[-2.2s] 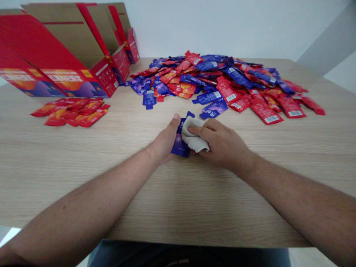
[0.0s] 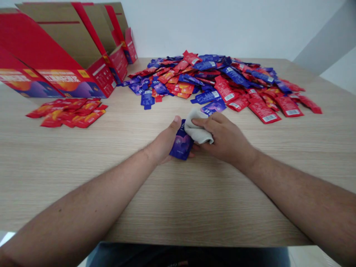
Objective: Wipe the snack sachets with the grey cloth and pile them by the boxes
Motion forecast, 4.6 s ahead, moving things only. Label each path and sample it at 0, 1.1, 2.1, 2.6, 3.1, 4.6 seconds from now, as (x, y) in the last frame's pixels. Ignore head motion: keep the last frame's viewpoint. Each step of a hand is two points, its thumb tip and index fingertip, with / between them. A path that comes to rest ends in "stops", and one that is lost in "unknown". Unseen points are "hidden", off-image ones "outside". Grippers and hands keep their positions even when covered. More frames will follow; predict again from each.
blue-purple snack sachet: (183, 139) (175, 135) (182, 145) (180, 144) (186, 125) (189, 122)
grey cloth: (197, 128) (188, 149) (194, 136) (192, 139) (191, 150) (192, 148)
left hand: (180, 112)/(200, 127) (174, 116)/(185, 119) (177, 118)/(197, 127) (182, 123)/(199, 126) (179, 120)/(202, 130) (178, 116)/(203, 130)
right hand: (196, 141)/(189, 124) (191, 158)/(180, 146) (194, 150)/(183, 135) (193, 151)/(184, 134) (192, 161)/(180, 144) (192, 157)/(182, 141)

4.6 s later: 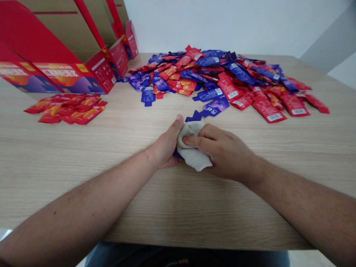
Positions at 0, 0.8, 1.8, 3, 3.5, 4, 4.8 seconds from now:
blue-purple snack sachet: (191, 120) (186, 144) (185, 147) (186, 145) (183, 151) (187, 141) (179, 152)
grey cloth: (194, 147) (198, 131) (198, 135) (199, 133) (197, 139) (201, 128) (196, 146)
left hand: (179, 114)/(205, 129) (181, 113)/(205, 134) (181, 112)/(205, 134) (182, 112)/(205, 136) (182, 112)/(206, 133) (182, 111)/(204, 138) (182, 111)/(205, 134)
right hand: (193, 156)/(183, 140) (197, 145)/(188, 127) (194, 148)/(188, 130) (196, 147)/(187, 131) (195, 151)/(185, 137) (198, 143)/(190, 128) (194, 156)/(184, 140)

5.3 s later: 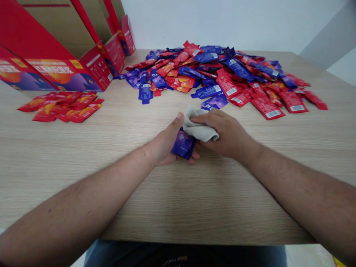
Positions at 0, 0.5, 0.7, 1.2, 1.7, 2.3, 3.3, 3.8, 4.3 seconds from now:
blue-purple snack sachet: (185, 139) (179, 128) (176, 129) (179, 132) (177, 131) (177, 126) (177, 132) stops
grey cloth: (199, 125) (198, 127) (193, 138) (196, 134) (192, 138) (192, 143) (195, 135) (194, 140) (199, 132)
left hand: (182, 109)/(203, 135) (178, 111)/(193, 118) (179, 112)/(194, 118) (178, 113)/(193, 120) (180, 113)/(193, 119) (178, 112)/(194, 118) (178, 111)/(194, 118) (178, 112)/(194, 119) (175, 113)/(187, 117)
right hand: (197, 140)/(188, 125) (196, 141)/(187, 126) (194, 149)/(183, 134) (194, 148)/(183, 134) (193, 150)/(182, 137) (194, 153)/(182, 140) (193, 150)/(183, 136) (195, 149)/(185, 135) (196, 144)/(187, 131)

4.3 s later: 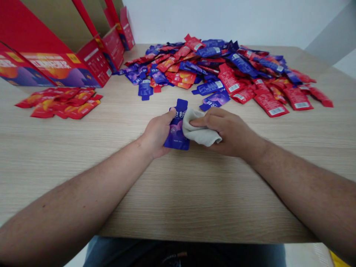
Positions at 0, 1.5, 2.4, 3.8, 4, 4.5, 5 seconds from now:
blue-purple snack sachet: (178, 128) (183, 131) (187, 131) (189, 112) (184, 131) (189, 112) (182, 130)
grey cloth: (200, 129) (215, 113) (198, 124) (191, 141) (199, 122) (192, 139) (196, 124)
left hand: (175, 110)/(187, 113) (183, 122)/(189, 116) (181, 111)/(200, 117) (176, 105)/(199, 120) (178, 107)/(200, 118) stops
right hand: (196, 142)/(187, 128) (205, 109)/(206, 106) (198, 134)/(188, 119) (191, 145)/(181, 134) (194, 136)/(188, 120) (190, 145)/(181, 132) (193, 138)/(186, 123)

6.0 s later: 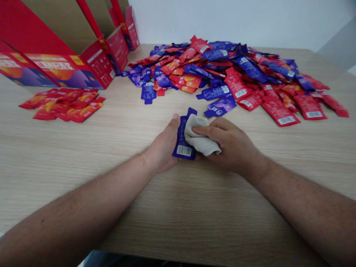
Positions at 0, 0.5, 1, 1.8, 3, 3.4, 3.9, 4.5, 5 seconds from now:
blue-purple snack sachet: (185, 137) (186, 125) (182, 133) (182, 130) (187, 139) (190, 144) (191, 144) (190, 124) (184, 125)
grey cloth: (201, 136) (189, 158) (201, 139) (196, 154) (206, 129) (211, 126) (213, 121) (194, 152) (192, 154)
left hand: (178, 112)/(204, 122) (177, 111)/(205, 124) (174, 110)/(199, 116) (174, 111)/(197, 118) (180, 110)/(208, 132) (185, 114)/(205, 140) (187, 116)/(204, 141) (178, 109)/(209, 131) (177, 106)/(206, 126)
right hand: (196, 151)/(188, 135) (192, 161)/(179, 152) (197, 153)/(187, 140) (198, 160)/(185, 151) (199, 145)/(192, 128) (205, 136)/(198, 119) (208, 133)/(199, 116) (194, 162)/(181, 146) (193, 165)/(179, 152)

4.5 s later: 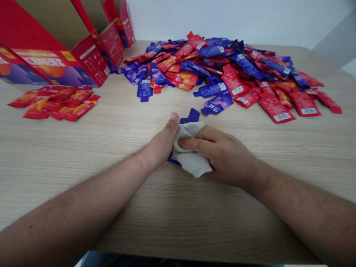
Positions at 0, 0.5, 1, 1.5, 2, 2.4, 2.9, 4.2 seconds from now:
blue-purple snack sachet: (187, 121) (181, 123) (179, 126) (179, 131) (181, 138) (186, 142) (178, 154) (179, 130)
grey cloth: (191, 150) (189, 152) (191, 146) (190, 159) (198, 133) (208, 122) (194, 144) (192, 155)
left hand: (175, 106)/(207, 128) (173, 103)/(203, 123) (173, 104)/(202, 122) (169, 106)/(198, 121) (176, 107)/(204, 124) (181, 109)/(203, 135) (179, 108)/(204, 129) (171, 106)/(198, 120)
right hand: (191, 160)/(178, 143) (190, 162)/(176, 149) (188, 161)/(177, 146) (195, 165)/(179, 156) (194, 149)/(184, 133) (202, 136)/(193, 118) (194, 152)/(183, 133) (194, 162)/(181, 150)

